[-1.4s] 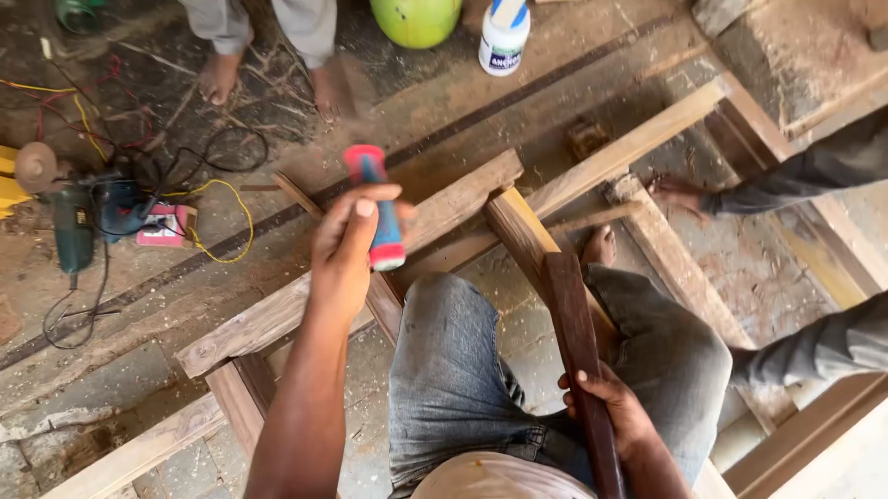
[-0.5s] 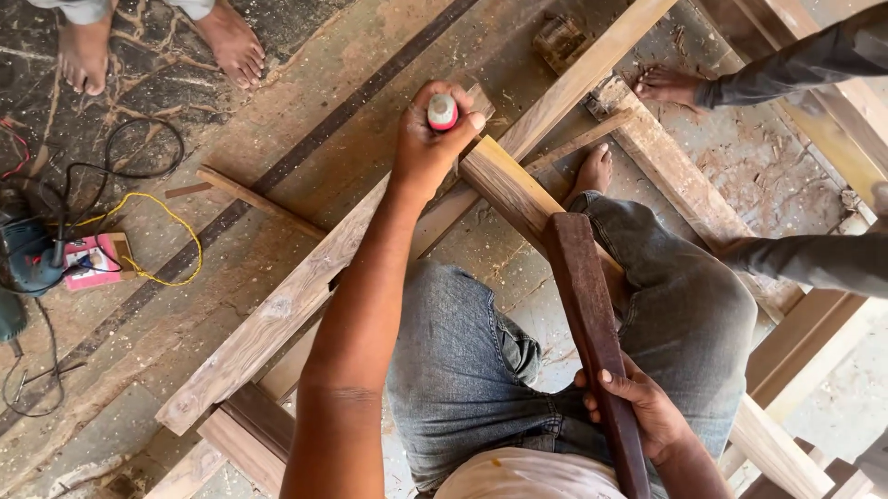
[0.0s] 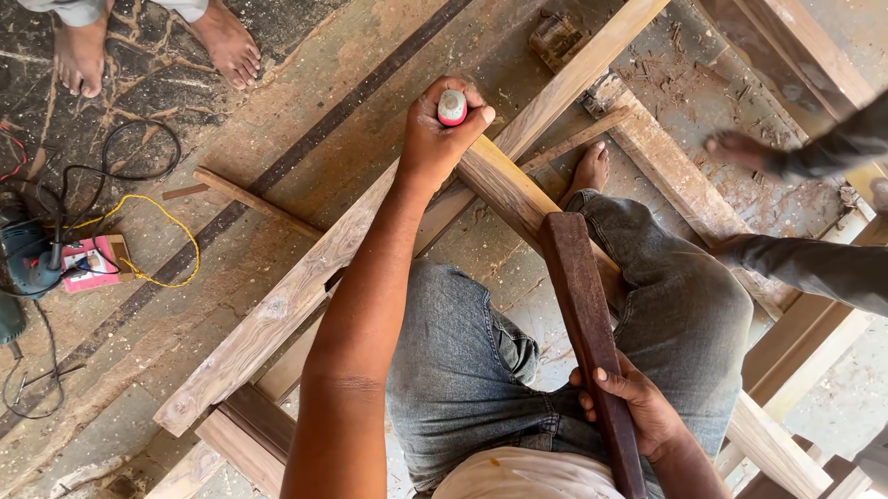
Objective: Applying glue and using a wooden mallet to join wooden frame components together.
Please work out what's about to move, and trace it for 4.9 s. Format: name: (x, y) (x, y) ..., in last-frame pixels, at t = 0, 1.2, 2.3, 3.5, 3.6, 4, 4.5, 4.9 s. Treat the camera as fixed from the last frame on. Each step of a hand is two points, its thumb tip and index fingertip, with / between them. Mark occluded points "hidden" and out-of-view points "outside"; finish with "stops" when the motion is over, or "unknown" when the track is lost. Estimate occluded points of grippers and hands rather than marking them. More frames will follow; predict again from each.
chisel with red and blue handle: (451, 109) (481, 120) (482, 141) hidden hidden hidden (453, 140) (454, 143)
dark wooden mallet: (592, 347) (659, 166) (565, 76) (484, 154) (471, 129) (475, 153) (587, 200) (629, 234)
left hand: (489, 111)/(472, 107) (517, 134)/(500, 124) (507, 153)/(497, 136) (504, 151)/(496, 131) (497, 153)/(492, 138) (491, 153)/(488, 141) (487, 147)/(476, 141) (495, 141)/(475, 141)
right hand: (597, 371)/(585, 349) (636, 297)/(668, 168) (567, 244)/(609, 145) (517, 244)/(524, 175) (522, 253)/(536, 153) (522, 256)/(521, 167) (570, 263)/(626, 181) (612, 297)/(671, 221)

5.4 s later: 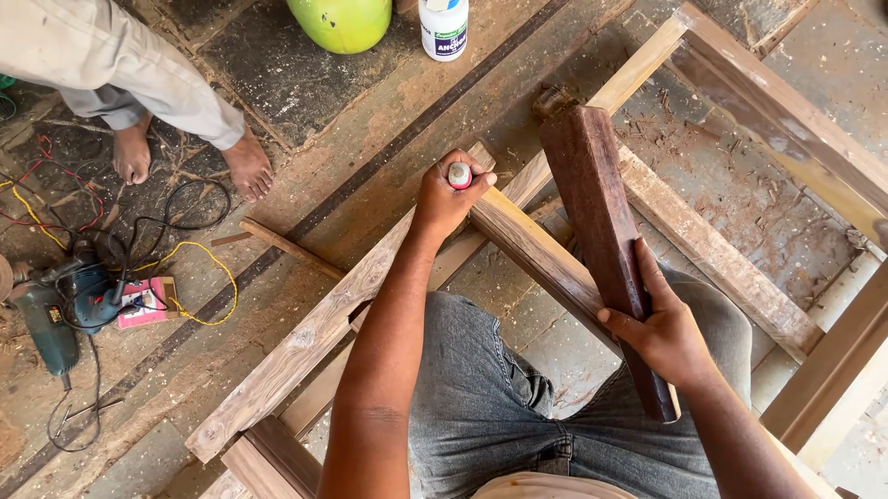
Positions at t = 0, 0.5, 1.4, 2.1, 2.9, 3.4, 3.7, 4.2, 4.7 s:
chisel with red and blue handle: (459, 176) (469, 181) (470, 190) hidden hidden hidden (436, 191) (446, 177) (461, 166)
dark wooden mallet: (610, 254) (575, 185) (456, 72) (462, 178) (379, 75) (438, 170) (549, 234) (597, 311) (602, 310)
left hand: (492, 177)/(476, 176) (496, 182)/(483, 179) (488, 195)/(486, 189) (484, 189)/(482, 175) (480, 200)/(477, 188) (488, 209)/(475, 186) (473, 182)/(463, 173) (482, 165)/(464, 169) (494, 159)/(478, 160)
right hand: (601, 314)/(646, 242) (584, 279)/(622, 186) (529, 224)/(551, 120) (503, 255)/(491, 180) (493, 251)/(522, 131) (490, 258)/(482, 172) (562, 301)/(581, 221) (598, 352)/(619, 292) (618, 367)/(629, 312)

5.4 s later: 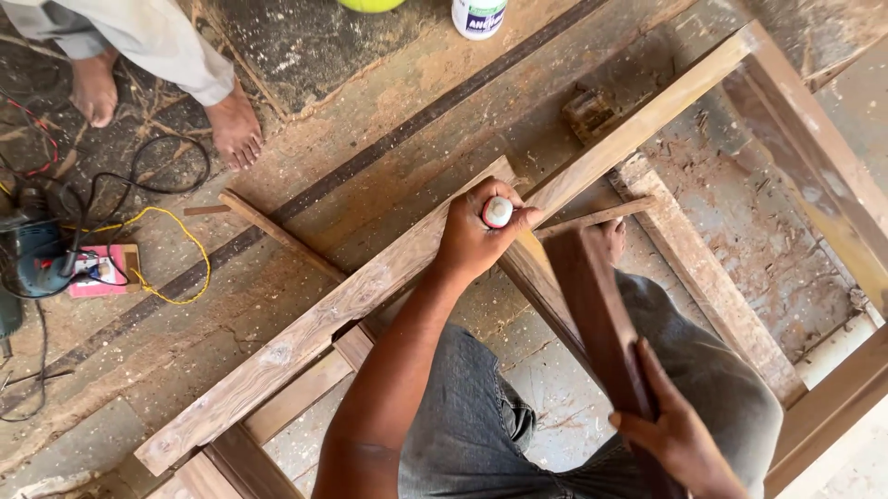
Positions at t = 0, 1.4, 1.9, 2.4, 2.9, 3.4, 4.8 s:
chisel with red and blue handle: (497, 213) (498, 244) (444, 242) (449, 241) (462, 210) (565, 186) (558, 200)
dark wooden mallet: (610, 347) (624, 308) (601, 332) (582, 332) (583, 341) (597, 352) outside
left hand: (539, 216)/(516, 212) (538, 239)/(519, 234) (492, 237)/(469, 233) (488, 231)/(469, 229) (485, 219)/(465, 189) (603, 215)/(584, 191) (588, 219)/(575, 207)
right hand: (609, 418)/(642, 341) (615, 386)/(674, 295) (606, 403)/(632, 348) (597, 405)/(611, 339) (586, 397)/(608, 329) (589, 396)/(618, 328) (745, 380)/outside

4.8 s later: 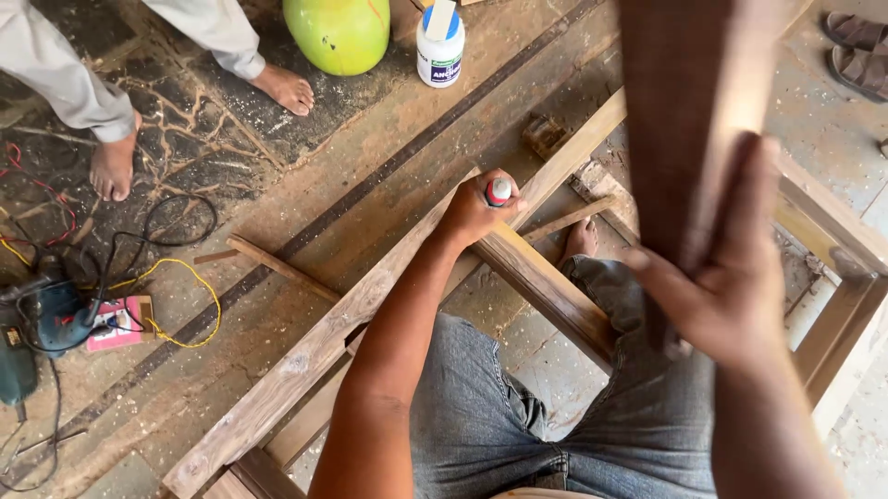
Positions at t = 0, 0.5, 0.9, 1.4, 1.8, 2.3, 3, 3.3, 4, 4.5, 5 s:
chisel with red and blue handle: (497, 193) (492, 201) (489, 203) (489, 213) (489, 197) (491, 211) (485, 221) (490, 230) (471, 188) (420, 140) (462, 178)
dark wooden mallet: (687, 152) (666, 145) (532, 176) (531, 203) (747, 156) (809, 305) (576, 158) (551, 259) (562, 331) (565, 316) (556, 310)
left hand: (524, 203)/(512, 196) (516, 209)/(506, 203) (511, 219)/(503, 207) (511, 224)/(503, 212) (514, 211)/(500, 207) (514, 223)/(499, 219) (504, 232)/(495, 224) (494, 232)/(488, 223) (503, 190)/(486, 182) (455, 155)/(436, 128) (499, 185)/(484, 173)
right hand: (633, 254)/(757, 137) (618, 250)/(699, 128) (552, 273)/(578, 190) (545, 283)/(570, 204) (661, 273)/(851, 155) (782, 294)/(787, 268) (552, 275)/(602, 194) (547, 317)/(581, 244) (565, 371)/(582, 317) (567, 367)/(583, 336) (552, 345)/(570, 317)

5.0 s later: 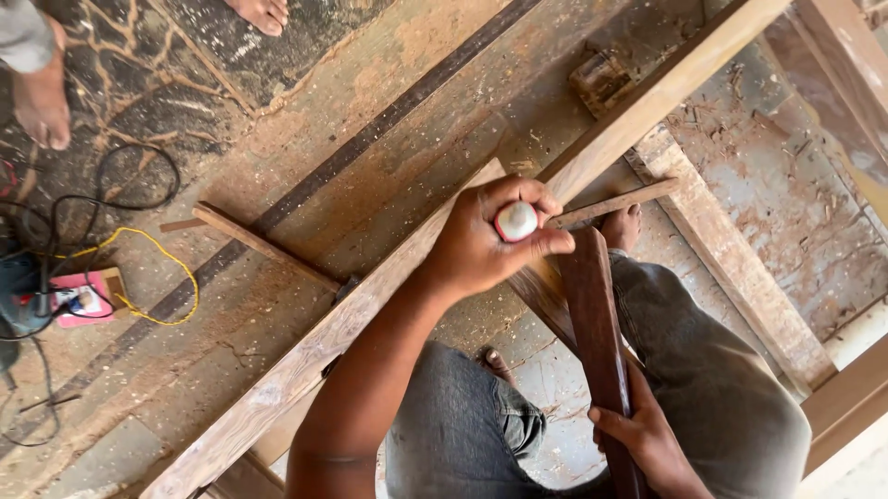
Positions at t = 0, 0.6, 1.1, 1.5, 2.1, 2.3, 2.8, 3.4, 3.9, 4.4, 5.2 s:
chisel with red and blue handle: (515, 223) (541, 236) (537, 232) (535, 235) hidden hidden hidden (535, 226) hidden hidden hidden
dark wooden mallet: (601, 353) (657, 352) (692, 342) (646, 298) (543, 264) (542, 279) (533, 268) (656, 278) (563, 245) (561, 237) (544, 272)
left hand: (567, 248)/(549, 220) (579, 246)/(555, 230) (584, 246)/(560, 235) (564, 246)/(562, 230) (558, 250)/(556, 226) (551, 245)/(556, 233) (548, 237)/(550, 220) (576, 238)/(560, 231) (575, 241)/(576, 227) (557, 234)/(564, 214) (562, 252)/(559, 235)
right hand: (587, 407)/(616, 358) (633, 440)/(691, 357) (659, 480)/(765, 374) (633, 475)/(750, 358) (567, 400)/(610, 314) (569, 399)/(609, 326) (561, 390)/(596, 311) (633, 415)/(733, 320) (585, 363)/(623, 279) (582, 354)/(615, 267) (571, 379)/(605, 297)

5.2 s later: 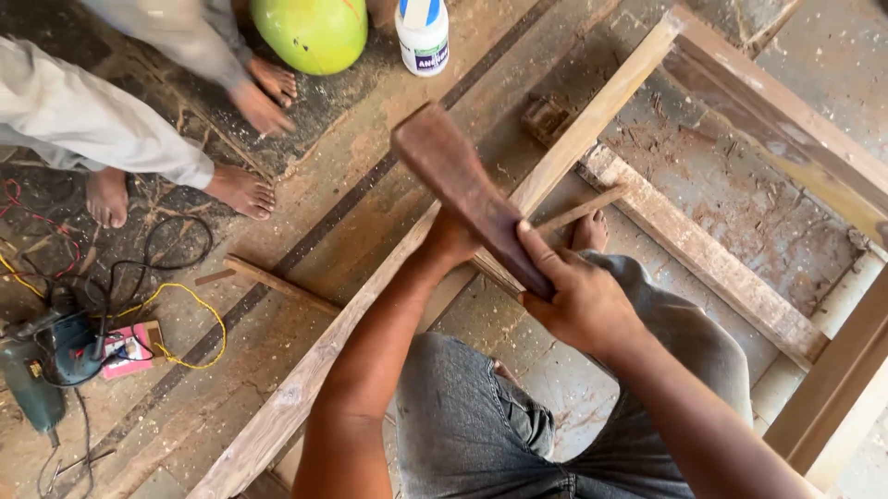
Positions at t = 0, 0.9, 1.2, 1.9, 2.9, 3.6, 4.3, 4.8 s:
chisel with red and blue handle: hidden (480, 188) (460, 154) (476, 151) (498, 153) (486, 134) (420, 140) (469, 132)
dark wooden mallet: (483, 211) (600, 277) (606, 285) (597, 297) (595, 299) (599, 296) (590, 281) (609, 304)
left hand: (509, 211)/(504, 197) (512, 191)/(491, 189) (499, 146)/(478, 149) (506, 152)/(485, 143) (520, 145)/(502, 138) (511, 141)/(493, 132) (450, 140)/(438, 132) (496, 140)/(488, 124)
right hand: (527, 301)/(532, 218) (598, 350)/(637, 270) (611, 354)/(642, 278) (606, 367)/(631, 297) (615, 372)/(637, 303) (619, 366)/(635, 296) (625, 348)/(631, 286) (659, 363)/(654, 308)

